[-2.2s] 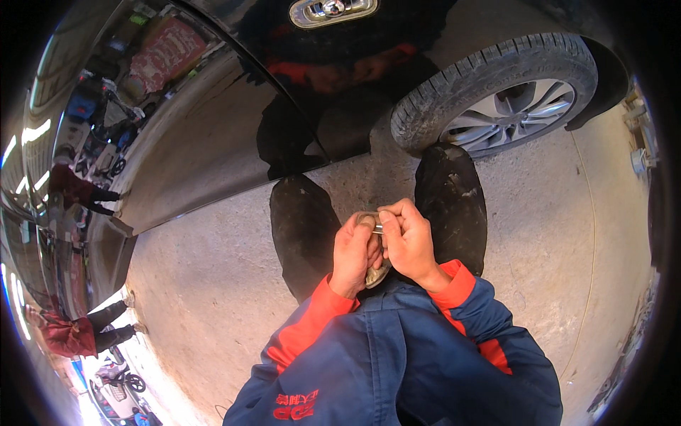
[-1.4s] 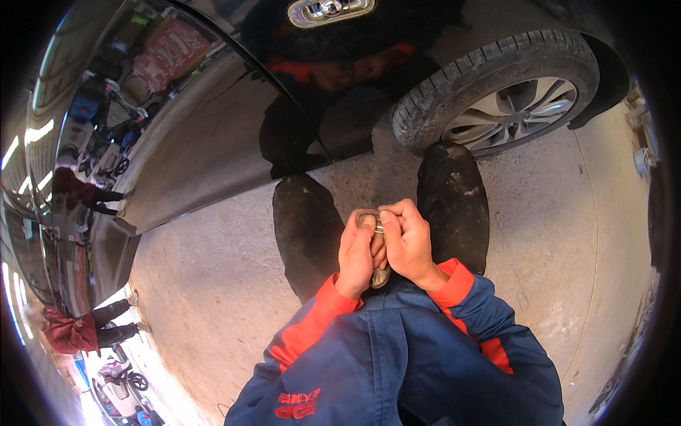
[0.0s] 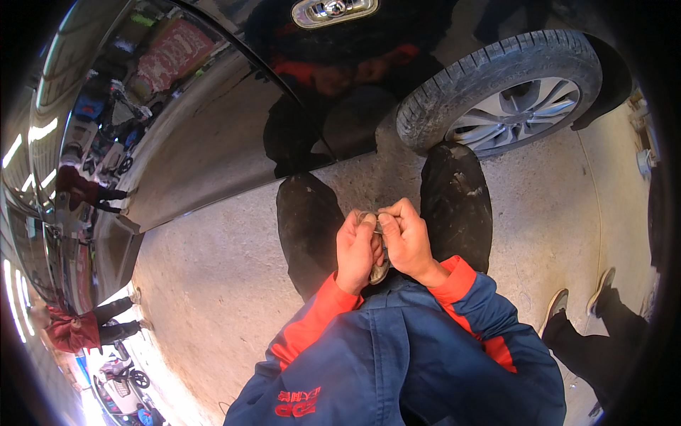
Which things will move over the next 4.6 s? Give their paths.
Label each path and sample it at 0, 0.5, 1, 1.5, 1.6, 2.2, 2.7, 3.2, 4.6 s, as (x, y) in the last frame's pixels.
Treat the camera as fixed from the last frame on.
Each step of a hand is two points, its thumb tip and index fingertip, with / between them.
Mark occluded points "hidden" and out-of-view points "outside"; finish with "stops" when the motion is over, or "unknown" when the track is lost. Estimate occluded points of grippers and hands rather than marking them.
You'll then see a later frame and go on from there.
clear oval marker light lens: (373, 219) (374, 219) (374, 217) (378, 230) (377, 230) (366, 218) (367, 211) (349, 205) (378, 231)
yellowed marker light housing: (379, 273) (379, 272) (377, 275) (372, 275) (371, 275) (365, 274) (357, 266) (348, 257) (366, 279)
left hand: (367, 213)/(373, 224) (371, 215)/(376, 224) (370, 220)/(380, 212) (381, 234)/(392, 222) (378, 234)/(390, 223) (358, 224)/(368, 219) (364, 212)/(368, 222) (329, 201)/(347, 218) (364, 225)/(375, 242)
right hand: (382, 216)/(384, 216) (384, 214)/(384, 217) (382, 218)/(378, 209) (378, 227)/(364, 228) (377, 226)/(363, 227) (377, 228)/(370, 222) (379, 210)/(378, 210) (402, 81)/(421, 6) (343, 87)/(317, 16)

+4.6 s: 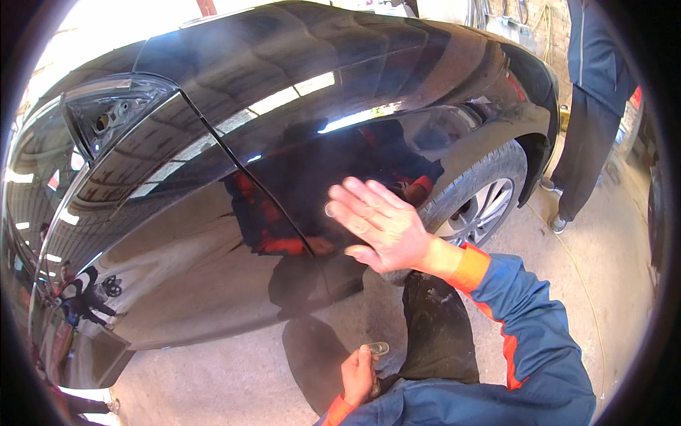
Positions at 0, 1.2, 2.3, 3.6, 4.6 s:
clear oval marker light lens: (377, 349) (354, 300) (344, 208) (345, 212) (330, 215)
yellowed marker light housing: (375, 388) hidden (349, 290) hidden hidden
left hand: (365, 347)/(376, 359) (350, 304)/(354, 303) (339, 215)/(354, 222) (340, 222)/(329, 240) (333, 220)/(309, 238)
right hand: (349, 249)/(334, 205) (372, 308)/(364, 285) (375, 211)/(353, 189) (369, 215)/(377, 203) (367, 243)/(365, 217)

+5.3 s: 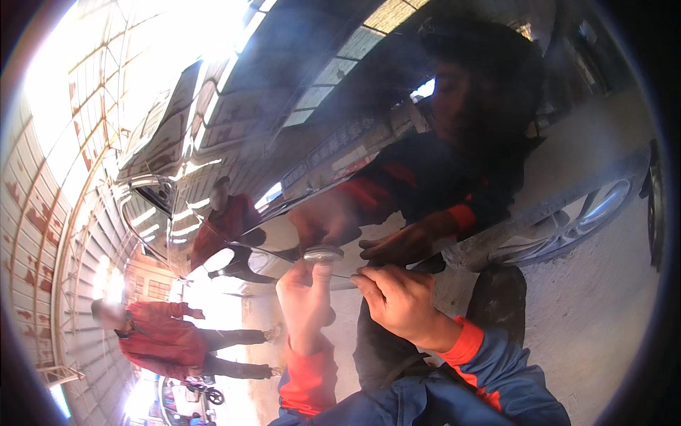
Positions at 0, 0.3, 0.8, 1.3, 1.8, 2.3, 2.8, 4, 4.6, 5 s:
clear oval marker light lens: (322, 255) (331, 252) (349, 251) (369, 244) (361, 240) (356, 242) (359, 242) (347, 382) hidden hidden
yellowed marker light housing: hidden hidden (344, 318) (362, 324) (363, 318) (360, 312) (370, 300) hidden hidden hidden
left hand: (325, 258)/(327, 263) (334, 256)/(344, 267) (334, 254)/(369, 271) (351, 250)/(387, 270) (347, 249)/(383, 262) (344, 242)/(368, 272) (354, 242)/(379, 256) (345, 384)/(351, 394) (337, 410)/outside (298, 393)/(314, 423)
right hand: (357, 279)/(360, 274) (341, 260)/(355, 268) (357, 250)/(380, 261) (381, 244)/(395, 254) (368, 244)/(389, 246) (370, 253)/(378, 238) (371, 261)/(371, 246) (400, 374)/(412, 371) (348, 414)/(344, 420) (307, 414)/(313, 411)

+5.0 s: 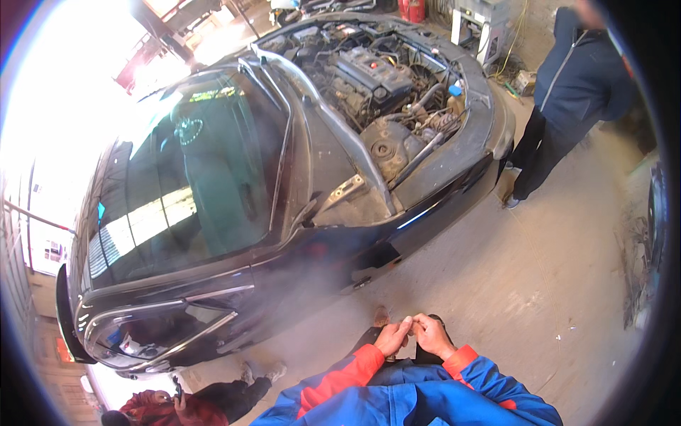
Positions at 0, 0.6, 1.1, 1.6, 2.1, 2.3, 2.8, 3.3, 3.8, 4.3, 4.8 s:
clear oval marker light lens: hidden hidden hidden hidden hidden hidden hidden (554, 142) (548, 86) (531, 50) (511, 26)
yellowed marker light housing: hidden hidden hidden hidden hidden hidden (503, 280) (567, 169) (564, 103) (546, 64) (523, 37)
long bent metal wire: hidden hidden hidden hidden (473, 314) (487, 324) (534, 241) (557, 146) (538, 68) (514, 38) (499, 20)
left hand: (409, 321)/(410, 335) (412, 320)/(413, 326) (432, 329)/(434, 338) (423, 313)/(427, 324) (432, 314)/(434, 324) (450, 306)/(448, 317) (510, 237)/(512, 249) (547, 129)/(556, 139) (540, 77)/(549, 86) (525, 44)/(533, 51) (505, 21)/(510, 27)
right hand: (414, 323)/(412, 325) (446, 328)/(442, 330) (482, 319)/(481, 319) (475, 310)/(476, 308) (474, 341)/(472, 344) (480, 358)/(477, 362) (530, 301)/(530, 304) (575, 187)/(568, 190) (565, 104)/(563, 108) (545, 60)/(545, 67) (526, 35)/(523, 39)

